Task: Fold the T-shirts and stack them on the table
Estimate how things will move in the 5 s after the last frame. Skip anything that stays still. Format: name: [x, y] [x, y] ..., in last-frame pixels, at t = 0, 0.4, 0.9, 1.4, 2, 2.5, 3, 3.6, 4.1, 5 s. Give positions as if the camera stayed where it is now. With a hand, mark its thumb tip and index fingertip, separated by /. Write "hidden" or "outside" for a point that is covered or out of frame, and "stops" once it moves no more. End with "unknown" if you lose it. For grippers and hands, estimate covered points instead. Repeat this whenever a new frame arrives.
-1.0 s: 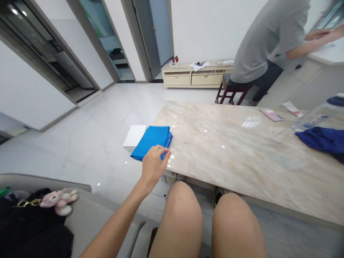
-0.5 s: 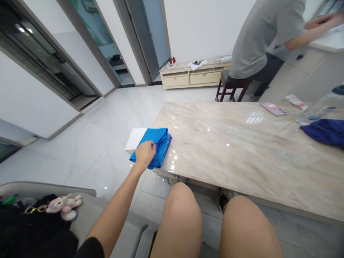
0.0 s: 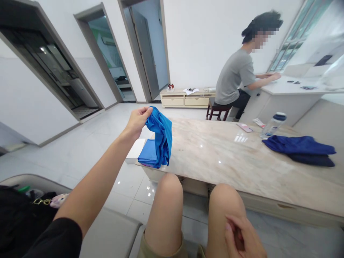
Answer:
bright blue printed T-shirt: [162, 135] [191, 152] [176, 146] [205, 153] [244, 189] [184, 166] [203, 181] [203, 245] [170, 179] [187, 176]
left hand: [157, 107]/[154, 113] [180, 64]/[173, 81] [118, 63]/[123, 74] unknown

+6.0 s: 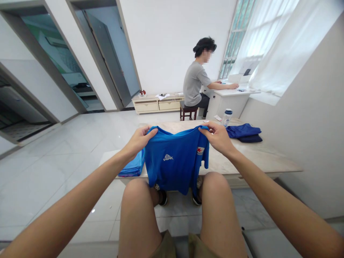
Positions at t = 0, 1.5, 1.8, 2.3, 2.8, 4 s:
bright blue printed T-shirt: [175, 158] [175, 156] [173, 158] [178, 159] [178, 153] [176, 150]
left hand: [161, 128]/[157, 133] [156, 135]/[153, 140] [149, 136]/[149, 139] [158, 140]/[153, 142] [157, 126]/[157, 124] [164, 168]/[163, 167]
right hand: [198, 127]/[198, 129] [212, 130]/[208, 129] [201, 145]/[204, 142] [203, 128]/[204, 130] [195, 119]/[197, 118] [198, 166]/[199, 163]

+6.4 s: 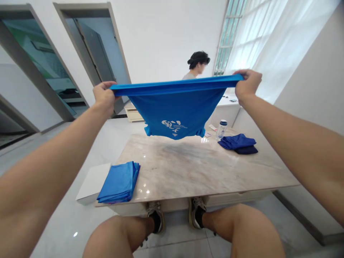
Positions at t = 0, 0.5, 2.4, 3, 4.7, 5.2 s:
bright blue printed T-shirt: [175, 106] [177, 153] [180, 184] [179, 175] [182, 183] [181, 183]
left hand: [113, 93]/[114, 86] [138, 170]/[141, 165] [149, 239]/[151, 241] [147, 199]/[148, 199] [151, 169]/[147, 172] [138, 181]/[133, 182]

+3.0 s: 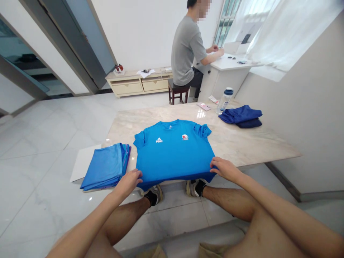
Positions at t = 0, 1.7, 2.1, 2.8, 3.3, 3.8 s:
bright blue printed T-shirt: [174, 153] [178, 159] stops
left hand: [141, 180]/[141, 180] [142, 150]/[139, 152] [127, 163]/[122, 166] [134, 156]/[134, 153] [130, 146]/[129, 148] [134, 152]/[125, 155]
right hand: [211, 170]/[211, 169] [200, 163]/[205, 164] [199, 163]/[205, 164] [200, 162]/[205, 164] stops

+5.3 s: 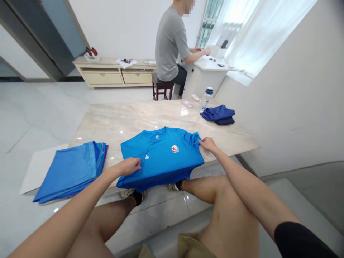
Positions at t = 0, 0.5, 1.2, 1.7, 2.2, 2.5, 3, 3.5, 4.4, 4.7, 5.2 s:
left hand: [140, 168]/[138, 169] [140, 167]/[137, 167] [140, 166]/[137, 167] [140, 166]/[137, 167] [139, 165]/[137, 167] [140, 166]/[138, 167] [140, 166]/[138, 167] [139, 167]/[138, 168] [134, 147]/[129, 138] [136, 149]/[134, 142] [133, 130]/[129, 128]
right hand: [198, 140]/[202, 142] [208, 149]/[211, 151] [198, 146]/[198, 147] [199, 144]/[197, 146] [197, 144]/[195, 144] [201, 140]/[200, 141] [206, 144]/[209, 148] [203, 136]/[204, 134] [185, 139]/[184, 132] [184, 140]/[182, 135] [179, 123]/[181, 120]

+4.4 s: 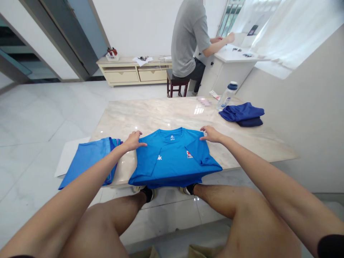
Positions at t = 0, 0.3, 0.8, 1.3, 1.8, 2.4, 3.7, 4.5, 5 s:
bright blue printed T-shirt: [173, 158] [173, 158] [175, 153] [175, 139] [180, 154] [179, 156] [171, 156] [177, 154] [182, 155]
left hand: [146, 144]/[142, 135] [149, 147]/[147, 140] [147, 127]/[142, 125] [146, 109]/[140, 114] [144, 157]/[146, 159] [146, 176]/[141, 176] [142, 162]/[134, 163] [144, 163]/[143, 157] [159, 159]/[159, 157]
right hand: [201, 139]/[200, 132] [199, 141]/[197, 135] [194, 122]/[196, 119] [199, 100]/[200, 98] [220, 146]/[217, 146] [217, 166]/[220, 166] [186, 140]/[187, 140] [131, 145]/[138, 136] [156, 128]/[157, 131]

